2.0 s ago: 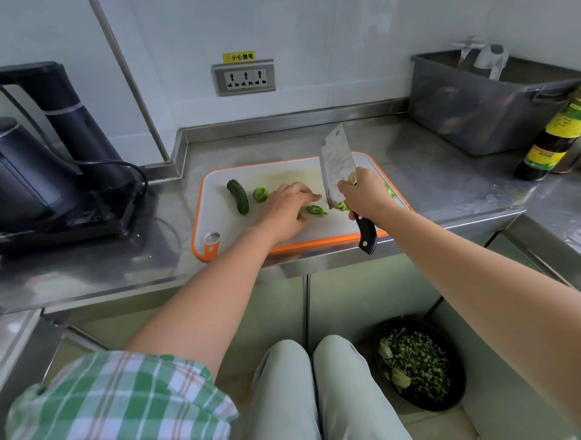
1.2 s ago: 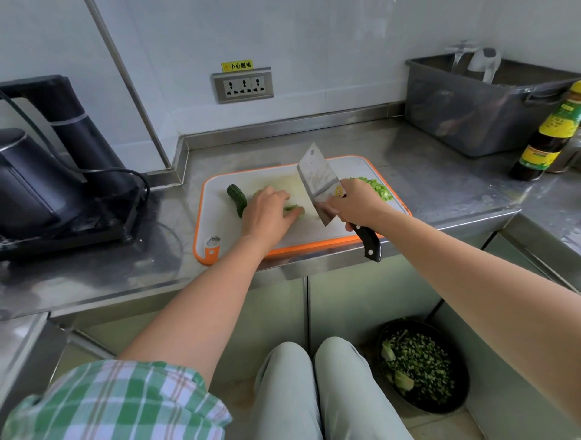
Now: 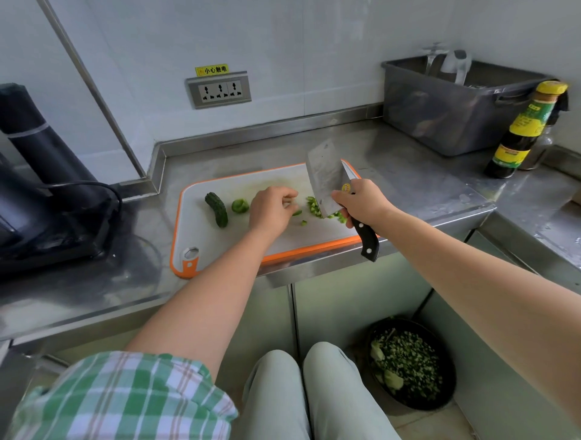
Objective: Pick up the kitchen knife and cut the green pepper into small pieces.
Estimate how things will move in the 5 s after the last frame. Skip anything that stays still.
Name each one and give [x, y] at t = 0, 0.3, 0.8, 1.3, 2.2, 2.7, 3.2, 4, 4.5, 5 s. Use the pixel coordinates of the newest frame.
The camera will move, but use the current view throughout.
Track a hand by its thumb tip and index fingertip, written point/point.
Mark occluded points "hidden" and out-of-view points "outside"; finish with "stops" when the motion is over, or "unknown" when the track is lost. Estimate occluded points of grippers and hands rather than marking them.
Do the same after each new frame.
cleaver with black handle: [330, 184] [325, 188] [312, 182] [290, 195] [292, 199] [300, 186] [344, 170] [333, 204] [318, 198] [300, 199]
green pepper strips: [296, 212] [296, 211] [285, 218] hidden hidden [293, 227] [293, 227] [279, 250] [266, 238] [259, 229]
pile of chopped green pepper: [325, 209] [325, 209] [325, 209] [325, 209] [325, 209] [325, 209] [325, 209] [355, 195] [347, 193] [347, 193]
left hand: [296, 206]/[295, 195] [294, 213]/[295, 206] [280, 204]/[279, 198] [276, 188]/[284, 192] [282, 189]/[289, 189] [289, 173]/[297, 187] [322, 203]/[316, 198] [280, 224]/[270, 208] [275, 222]/[263, 202] [279, 223]/[279, 214]
right hand: [336, 192]/[342, 200] [332, 196]/[335, 202] [327, 198]/[332, 199] [306, 193]/[305, 192] [303, 184]/[299, 178] [314, 211]/[312, 192] [358, 180]/[363, 193] [348, 216]/[352, 220] [334, 207]/[338, 209] [319, 209]/[319, 211]

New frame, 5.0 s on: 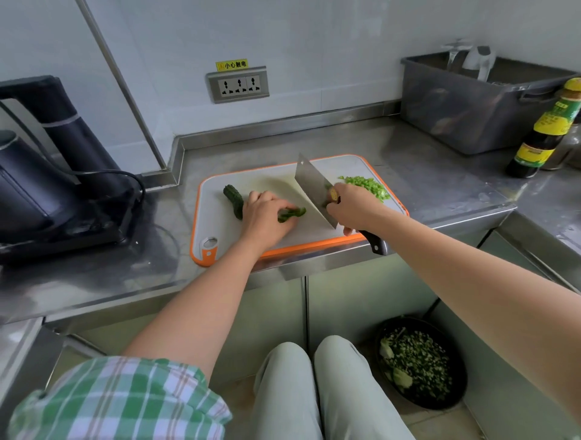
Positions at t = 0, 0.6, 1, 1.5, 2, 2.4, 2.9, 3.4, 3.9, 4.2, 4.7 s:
cleaver with black handle: [318, 193] [310, 197] [305, 194] [299, 198] stops
green pepper strips: [290, 213] [275, 213] [265, 216] [259, 215] [263, 214] [263, 214] [262, 214] [261, 215] [257, 216] stops
right hand: [336, 203]/[336, 205] [331, 198]/[332, 205] [321, 189]/[324, 192] [321, 208]/[318, 201] [323, 201]/[319, 198] [321, 202]/[319, 198] [320, 204]/[319, 199] stops

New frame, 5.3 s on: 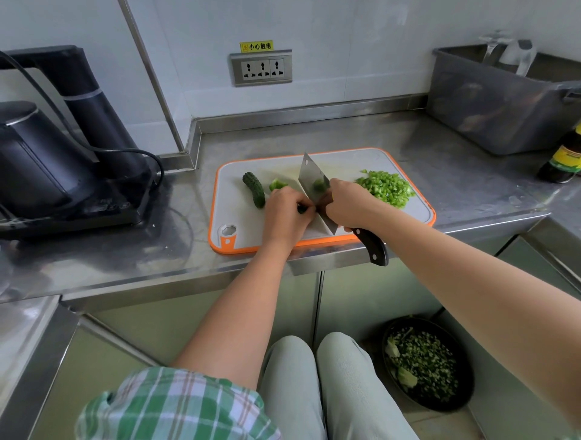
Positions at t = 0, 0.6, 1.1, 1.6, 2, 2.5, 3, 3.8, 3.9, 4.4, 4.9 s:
cleaver with black handle: [319, 193] [321, 192] [328, 190] [324, 194] [328, 183] [323, 193] [319, 192] [323, 190] [320, 195] stops
left hand: [310, 209]/[314, 213] [308, 208]/[312, 210] [316, 210]/[311, 196] [299, 214]/[302, 204] [303, 212]/[305, 200] [306, 209]/[309, 207] stops

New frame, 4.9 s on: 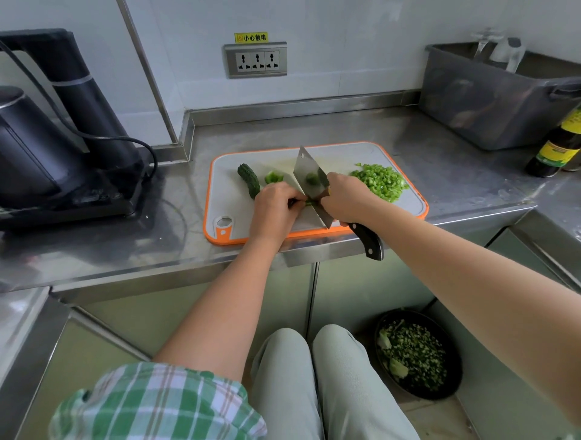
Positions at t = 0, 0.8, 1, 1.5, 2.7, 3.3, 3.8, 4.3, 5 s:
cleaver with black handle: [314, 186] [312, 187] [321, 185] [324, 183] [332, 180] [321, 186] [323, 187] [326, 183] [328, 183]
green pepper strips: [296, 202] [295, 201] [298, 200] [281, 208] [311, 199] stops
left hand: [300, 203]/[305, 201] [304, 202]/[308, 204] [305, 201]/[310, 201] [283, 216]/[286, 199] [314, 201]/[312, 199] [311, 201]/[311, 206] [311, 203]/[309, 204] [307, 205]/[308, 202] [302, 205]/[304, 201]
right hand: [330, 198]/[329, 193] [325, 200]/[325, 194] [336, 197]/[336, 191] [340, 196]/[337, 189] [347, 190]/[345, 186] [339, 198]/[335, 193] [342, 196]/[333, 194] [342, 195]/[340, 191] [343, 193]/[342, 190]

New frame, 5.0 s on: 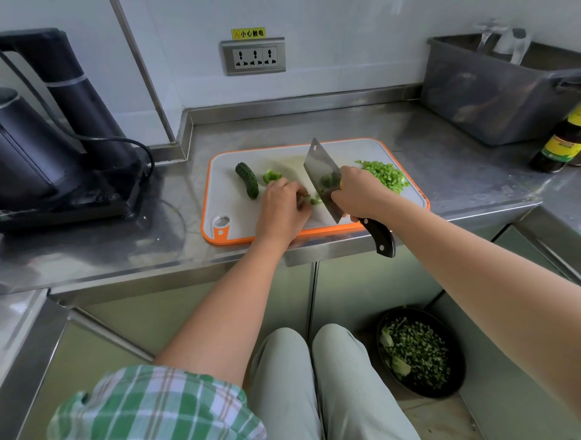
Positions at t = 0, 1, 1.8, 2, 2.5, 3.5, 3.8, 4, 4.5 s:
cleaver with black handle: [326, 181] [321, 180] [324, 182] [329, 179] [321, 184] [382, 163] [384, 159] [382, 156] [319, 162]
green pepper strips: [306, 200] [301, 200] [300, 201] [294, 198] [274, 195] [268, 192] stops
left hand: [301, 204]/[302, 200] [304, 201]/[309, 200] [303, 201]/[306, 202] [294, 195]/[297, 193] [276, 193]/[264, 179] [336, 185]/[354, 159] [338, 191]/[361, 164] [333, 197]/[346, 175] [315, 166]/[322, 178]
right hand: [342, 192]/[341, 188] [336, 194]/[336, 189] [339, 193]/[338, 188] [344, 189]/[343, 186] [337, 197]/[337, 193] [388, 174]/[384, 173] [391, 169]/[383, 174] [388, 164]/[383, 162] [329, 188]/[327, 180]

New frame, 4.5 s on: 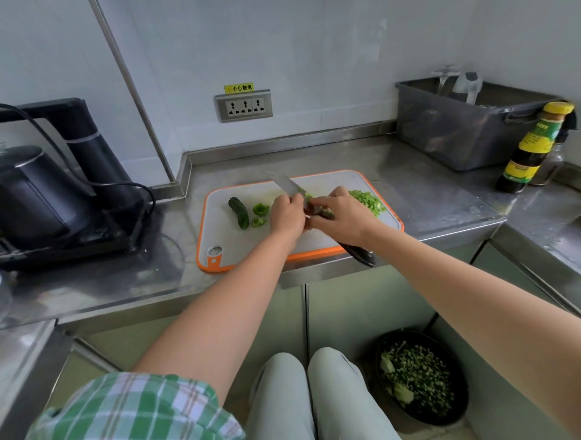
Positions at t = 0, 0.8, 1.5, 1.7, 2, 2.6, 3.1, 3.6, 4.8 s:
cleaver with black handle: [300, 194] [294, 202] [291, 208] [285, 208] [295, 213] [343, 206] [340, 203] [324, 197] [301, 202]
round green pepper end piece: [261, 210] [261, 210] [261, 210] [261, 210] [261, 210] [261, 210] [261, 210] [261, 210] [296, 227]
left hand: [297, 197]/[303, 208] [283, 199]/[290, 207] [281, 203]/[281, 211] [273, 195]/[273, 211] [284, 194]/[292, 209] [277, 221]/[278, 232] [261, 220]/[265, 217] [258, 224]/[249, 213] [291, 223]/[299, 222]
right hand: [308, 217]/[307, 209] [301, 202]/[289, 190] [307, 201]/[296, 196] [308, 197]/[302, 186] [311, 233]/[303, 226] [357, 216]/[359, 221] [356, 215]/[355, 216] [338, 209]/[336, 213] [318, 219]/[315, 218]

